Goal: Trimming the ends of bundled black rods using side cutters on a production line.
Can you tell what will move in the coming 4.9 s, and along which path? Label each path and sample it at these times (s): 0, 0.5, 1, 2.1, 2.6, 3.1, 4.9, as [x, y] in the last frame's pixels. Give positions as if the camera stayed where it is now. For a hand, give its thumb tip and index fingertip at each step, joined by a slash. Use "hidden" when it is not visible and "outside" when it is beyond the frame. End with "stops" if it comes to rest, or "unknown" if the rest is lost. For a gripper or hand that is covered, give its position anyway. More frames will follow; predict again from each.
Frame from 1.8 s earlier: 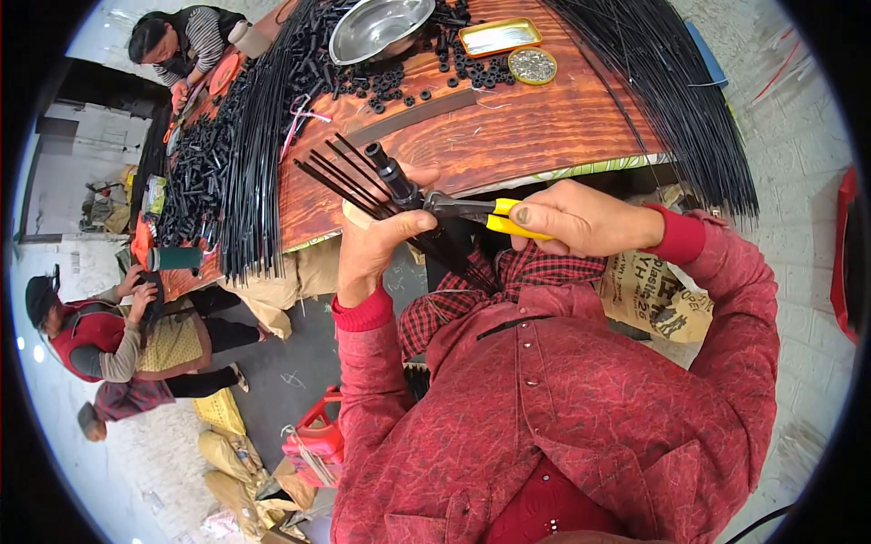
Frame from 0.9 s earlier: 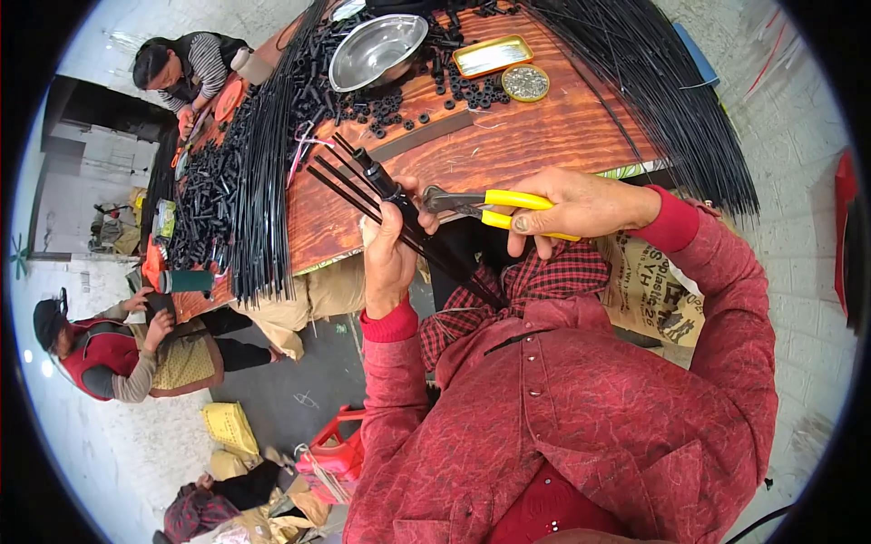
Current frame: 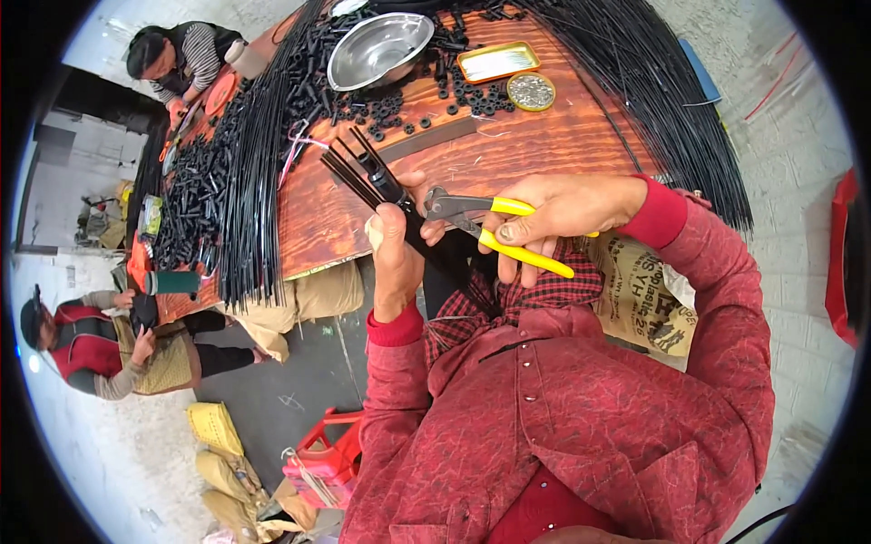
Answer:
yellow-handled cutters: [493, 220] [486, 233] [484, 235] [522, 90] [522, 92] [520, 92] [474, 248]
bundle of black rods with plastic hub: [415, 227] [416, 238] [415, 239] [401, 233] [412, 226] [421, 229] [436, 227]
left hand: [381, 208]/[417, 177] [389, 224]/[428, 194] [386, 224]/[423, 194] [367, 211]/[394, 185] [386, 198]/[414, 179] [392, 194]/[417, 180] [459, 210]/[446, 189]
right hand: [496, 235]/[490, 249] [491, 251]/[486, 263] [480, 247]/[490, 270] [533, 100]/[541, 94] [532, 98]/[537, 92] [526, 98]/[526, 93] [496, 216]/[489, 201]

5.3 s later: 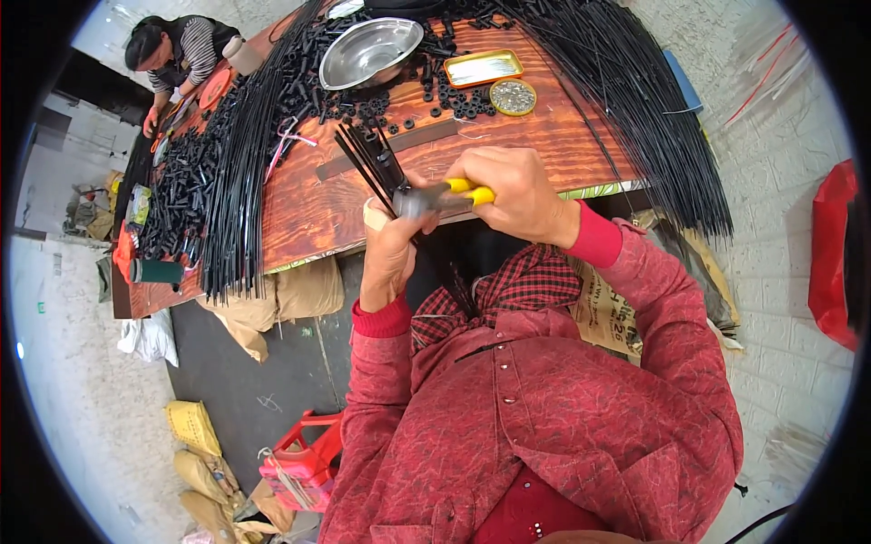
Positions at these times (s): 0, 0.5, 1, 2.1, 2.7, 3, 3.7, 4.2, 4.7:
yellow-handled cutters: [453, 194] [455, 207] [459, 155] [454, 156] [487, 189] [484, 187] [482, 184] [473, 176] [455, 179]
left hand: [429, 200]/[423, 185] [430, 191]/[419, 176] [419, 194]/[420, 160] [408, 197]/[415, 161] [412, 188]/[425, 169] [410, 189]/[425, 172] [411, 189]/[425, 198] [406, 184]/[415, 185] [364, 192]/[392, 165]
right hand: [457, 197]/[459, 182] [453, 202]/[455, 182] [432, 179]/[436, 193] [439, 173]/[441, 194] [478, 206]/[499, 210] [474, 202]/[497, 222] [477, 197]/[499, 217] [476, 196]/[495, 197] [457, 193]/[466, 177]

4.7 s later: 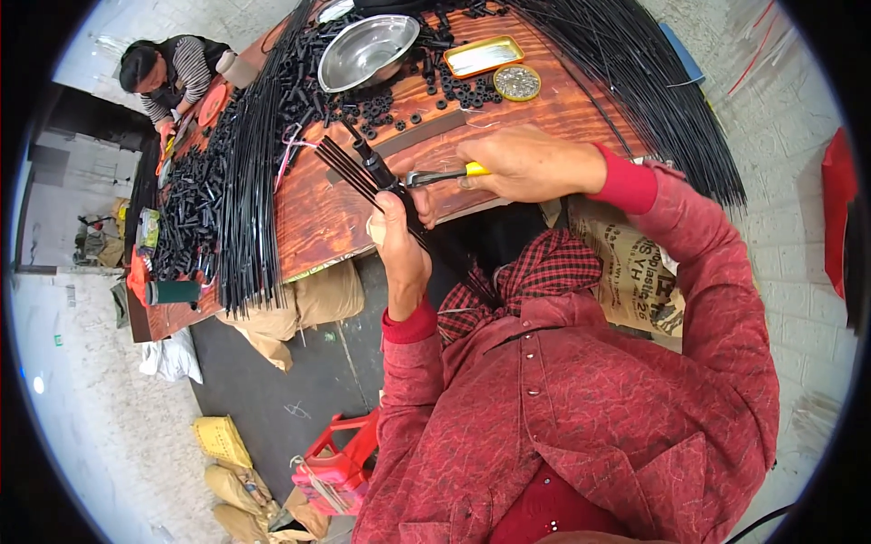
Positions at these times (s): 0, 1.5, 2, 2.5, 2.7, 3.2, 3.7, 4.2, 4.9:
yellow-handled cutters: [468, 170] [480, 186] [475, 183] [479, 193] [483, 193] [477, 196] [482, 206] stops
left hand: [378, 191]/[403, 162] [398, 194]/[419, 165] [389, 199]/[418, 170] [384, 194]/[421, 173] [390, 197]/[423, 181] [398, 204]/[422, 186] [386, 200]/[421, 171] [394, 198]/[423, 169] [390, 210]/[423, 180]
right hand: [472, 184]/[479, 167] [489, 196]/[511, 206] [485, 192]/[498, 176] [478, 200]/[495, 201] [479, 202]/[502, 214] [486, 208]/[510, 214] [470, 214]/[501, 235] [473, 214]/[505, 235] [476, 225]/[487, 223]

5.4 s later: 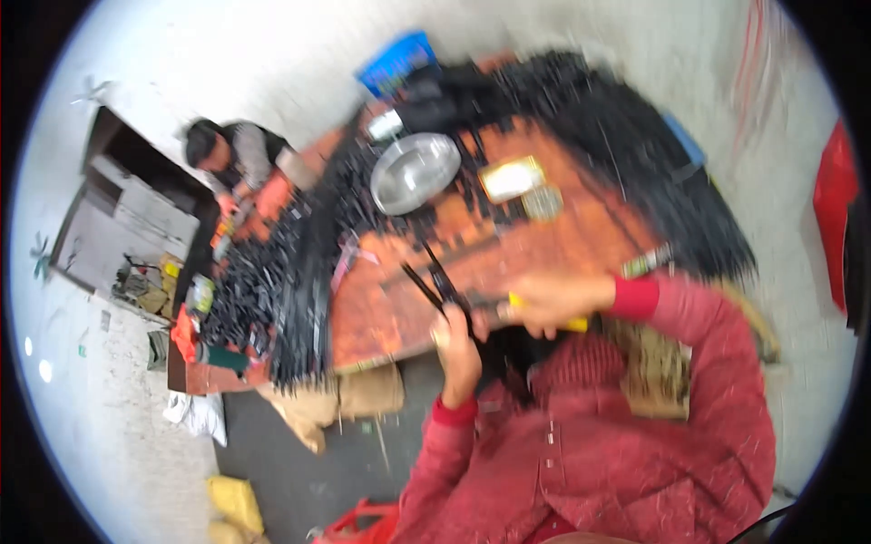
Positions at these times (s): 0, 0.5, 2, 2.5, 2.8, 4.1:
yellow-handled cutters: [517, 307] [544, 250] stops
bundle of black rods with plastic hub: [467, 324] [495, 271] [520, 335] [513, 340] [508, 331] [494, 343]
left hand: [451, 303]/[470, 313] [517, 326]/[524, 322] [522, 370]/[535, 360] [468, 336]/[473, 336] [501, 320]/[477, 296] [467, 324]/[443, 299]
right hand: [507, 312]/[494, 307] [546, 257]/[551, 242] [492, 329]/[514, 359] [485, 333]/[497, 357] [478, 330]/[481, 340] [479, 333]/[480, 309]

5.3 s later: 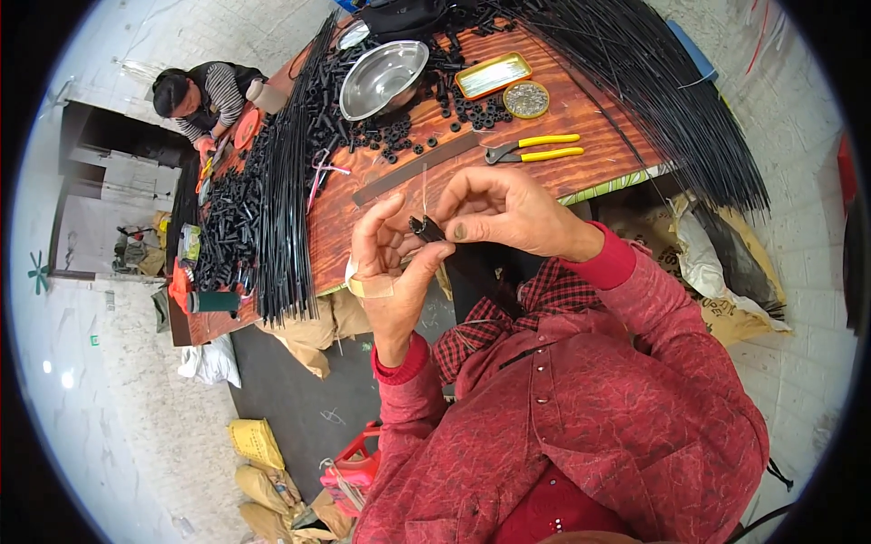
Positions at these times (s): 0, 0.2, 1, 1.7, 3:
bundle of black rods with plastic hub: [463, 258] [464, 259] [469, 271] stops
left hand: [444, 247]/[388, 196] [450, 248]/[400, 194] [444, 266]/[422, 243] [443, 270]/[422, 251] [438, 282]/[420, 262]
right hand: [454, 226]/[442, 205] [455, 238]/[438, 215] [450, 244]/[448, 246] [439, 233]/[434, 248] [445, 269]/[434, 247]

